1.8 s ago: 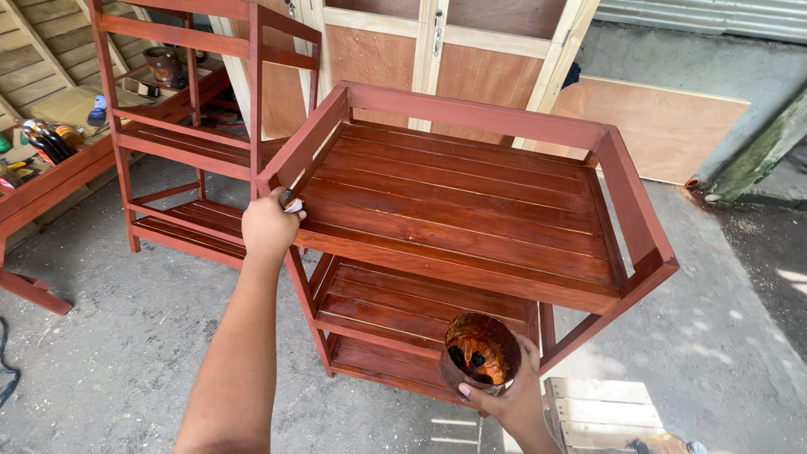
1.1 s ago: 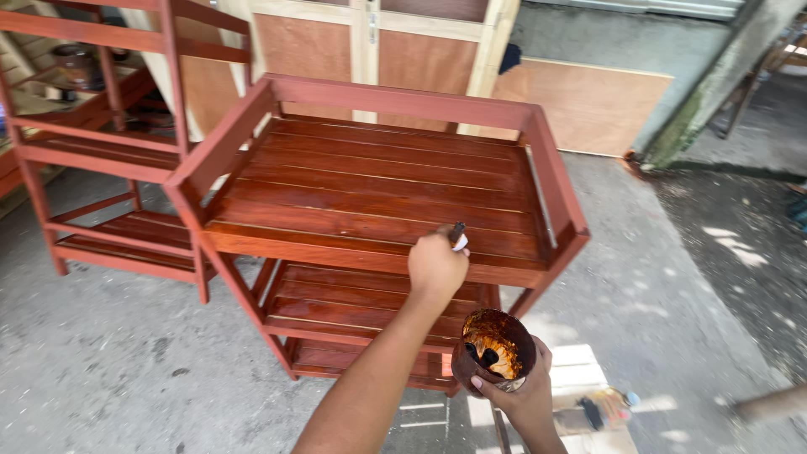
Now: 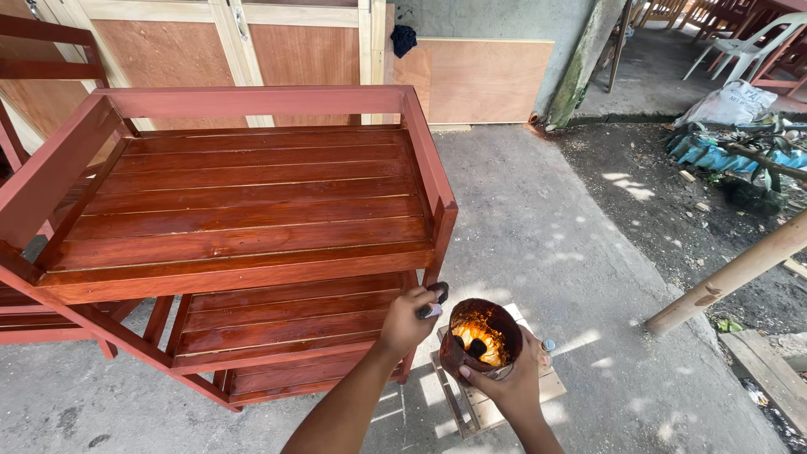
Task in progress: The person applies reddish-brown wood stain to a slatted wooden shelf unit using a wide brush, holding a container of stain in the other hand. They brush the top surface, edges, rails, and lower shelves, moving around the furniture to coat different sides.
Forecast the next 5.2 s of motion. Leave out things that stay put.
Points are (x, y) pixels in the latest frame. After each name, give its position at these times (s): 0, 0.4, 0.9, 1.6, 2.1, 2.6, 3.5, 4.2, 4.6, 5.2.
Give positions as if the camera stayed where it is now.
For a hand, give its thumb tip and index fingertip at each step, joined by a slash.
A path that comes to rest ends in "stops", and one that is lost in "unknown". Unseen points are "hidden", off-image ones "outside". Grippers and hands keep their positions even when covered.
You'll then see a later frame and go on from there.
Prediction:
wide paintbrush with black and orange handle: (432, 304) (429, 243) (427, 288) (436, 212) (429, 287) (393, 335) (414, 351) (412, 355) (415, 378) (405, 381)
cut plastic container of wood stain: (480, 340) (493, 345) (489, 349) (497, 349) (494, 369) (474, 390) (470, 401) (462, 419) (479, 443) (460, 440)
left hand: (440, 312)/(443, 292) (438, 248)/(426, 247) (440, 294)/(427, 296) (455, 212)/(435, 207) (433, 299)/(430, 280) (401, 342)/(401, 327) (414, 362)/(417, 347) (412, 367)/(414, 352) (417, 387)/(417, 382) (408, 385)/(405, 382)
right hand: (464, 371)/(499, 327) (475, 372)/(510, 332) (469, 378)/(506, 336) (477, 378)/(513, 338) (474, 398)/(509, 357) (453, 418)/(493, 383) (447, 420)/(486, 392) (437, 438)/(474, 413) outside/(491, 436) outside/(476, 429)

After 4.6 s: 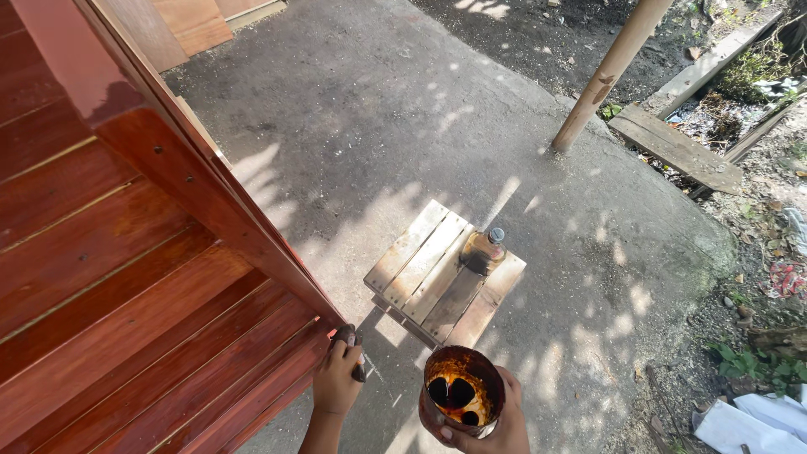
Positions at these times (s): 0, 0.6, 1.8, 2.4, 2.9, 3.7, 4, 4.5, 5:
wide paintbrush with black and orange handle: (353, 353) (344, 362) (353, 363) outside outside (344, 365) (336, 380) (350, 369) (344, 368)
cut plastic container of wood stain: (462, 392) (439, 400) (420, 414) (363, 449) (418, 438) (418, 376) (406, 362) (425, 361) (412, 371)
left hand: (360, 362)/(358, 357) (349, 363)/(345, 363) (364, 383)/(358, 374) outside outside (349, 370)/(345, 361) (345, 371)/(336, 376) (357, 369)/(350, 366) (350, 369)/(345, 365)
right hand: (444, 432)/(470, 374) (424, 440)/(450, 374) outside/(436, 388) outside/(375, 424) outside/(426, 416) (410, 405)/(427, 358) (399, 384)/(418, 338) (417, 381)/(436, 341) (404, 390)/(420, 352)

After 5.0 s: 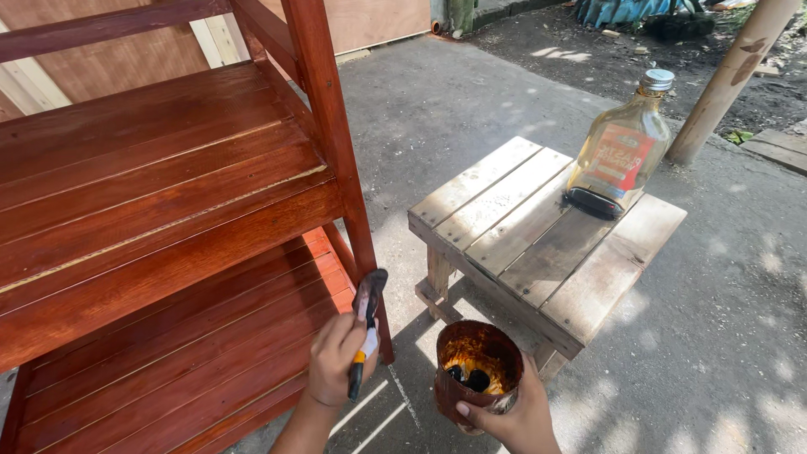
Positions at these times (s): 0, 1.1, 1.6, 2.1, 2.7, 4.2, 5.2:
wide paintbrush with black and orange handle: (366, 330) (323, 318) outside hidden hidden hidden hidden
cut plastic container of wood stain: (477, 375) (443, 314) (411, 233) outside hidden hidden hidden
left hand: (375, 338)/(366, 324) (337, 333)/(325, 312) outside unknown
right hand: (460, 404)/(491, 348) (429, 341)/(459, 279) (384, 282)/(428, 190) outside unknown

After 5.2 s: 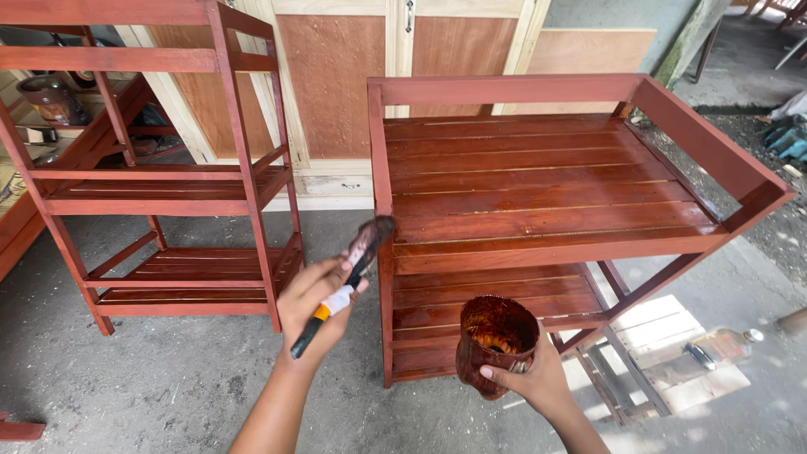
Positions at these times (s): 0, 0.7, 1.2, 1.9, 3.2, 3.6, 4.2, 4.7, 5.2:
wide paintbrush with black and orange handle: (344, 286) (367, 331) (380, 368) (424, 391) (669, 332) (709, 324) (650, 221) (511, 153) (415, 235)
cut plastic container of wood stain: (496, 346) (495, 365) (496, 379) (516, 361) (646, 328) (665, 321) (675, 255) (553, 183) (489, 179)
left hand: (363, 280)/(347, 272) (364, 340)/(371, 326) (377, 377)/(388, 355) (419, 401)/(431, 384) (656, 338)/(660, 335) (699, 334)/(706, 324) (670, 235)/(652, 212) (528, 160)/(512, 143) (425, 251)/(422, 235)
right hand: (483, 370)/(509, 319) (481, 389)/(511, 337) (483, 404)/(511, 353) (501, 387)/(527, 341) (627, 364)/(638, 293) (651, 361)/(656, 292) (660, 281)/(680, 226) (541, 199)/(560, 159) (493, 200)/(486, 158)

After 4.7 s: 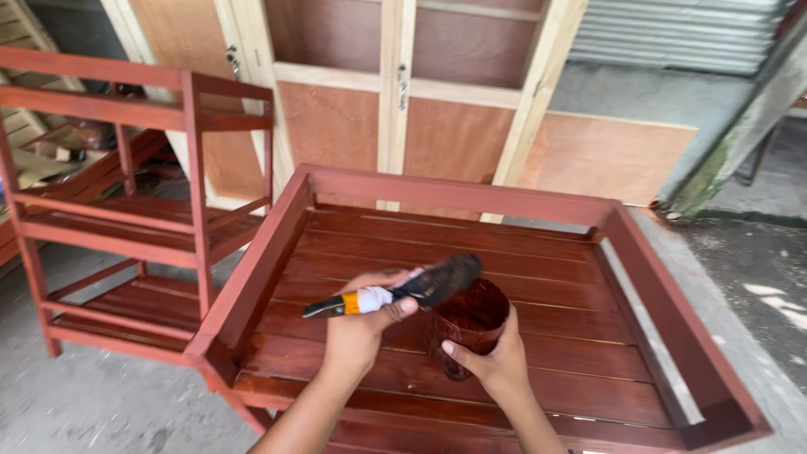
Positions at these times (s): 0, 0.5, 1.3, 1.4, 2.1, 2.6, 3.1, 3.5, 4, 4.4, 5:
wide paintbrush with black and orange handle: (395, 293) (236, 384) (241, 362) (256, 331) (321, 222) (315, 216) (330, 229) (324, 212) (342, 235) (327, 221) (303, 260)
cut plastic container of wood stain: (468, 325) (382, 310) (423, 312) (427, 304) (435, 279) (437, 278) (436, 268) (443, 272) (445, 269) (450, 275) (437, 288)
left hand: (412, 305)/(400, 280) (242, 408)/(247, 385) (256, 377)/(253, 367) (272, 346)/(268, 337) (331, 230)/(326, 221) (325, 226)/(323, 227) (335, 237)/(334, 237) (335, 220)/(330, 219) (353, 243)/(350, 243) (337, 231)/(335, 231) (312, 266)/(307, 263)
right hand: (445, 344)/(485, 294) (373, 341)/(391, 281) (420, 342)/(427, 282) (424, 335)/(432, 277) (424, 301)/(446, 256) (426, 303)/(445, 252) (427, 292)/(445, 243) (432, 296)/(453, 248) (433, 293)/(454, 245) (438, 296)/(462, 253) (430, 319)/(446, 262)

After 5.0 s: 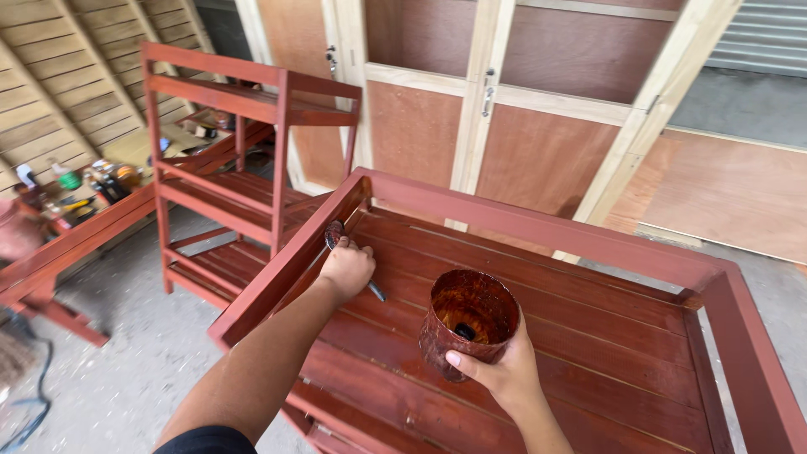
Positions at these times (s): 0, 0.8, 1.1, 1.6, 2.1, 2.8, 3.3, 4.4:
wide paintbrush with black and orange handle: (352, 259) (275, 342) (274, 369) (277, 338) (356, 246) (346, 249) (263, 338) (269, 325)
cut plastic container of wood stain: (468, 322) (436, 370) (427, 373) (414, 349) (455, 311) (447, 320) (426, 347) (417, 343)
left hand: (359, 267)/(356, 263) (286, 354)/(283, 351) (284, 383)/(289, 372) (291, 351)/(287, 345) (363, 254)/(360, 253) (354, 256)/(354, 258) (272, 348)/(278, 346) (272, 334)/(279, 327)
right hand: (450, 355)/(486, 294) (422, 411)/(450, 331) (413, 413)/(439, 332) (404, 386)/(424, 316) (437, 341)/(469, 284) (431, 353)/(463, 290) (412, 381)/(440, 311) (404, 379)/(425, 310)

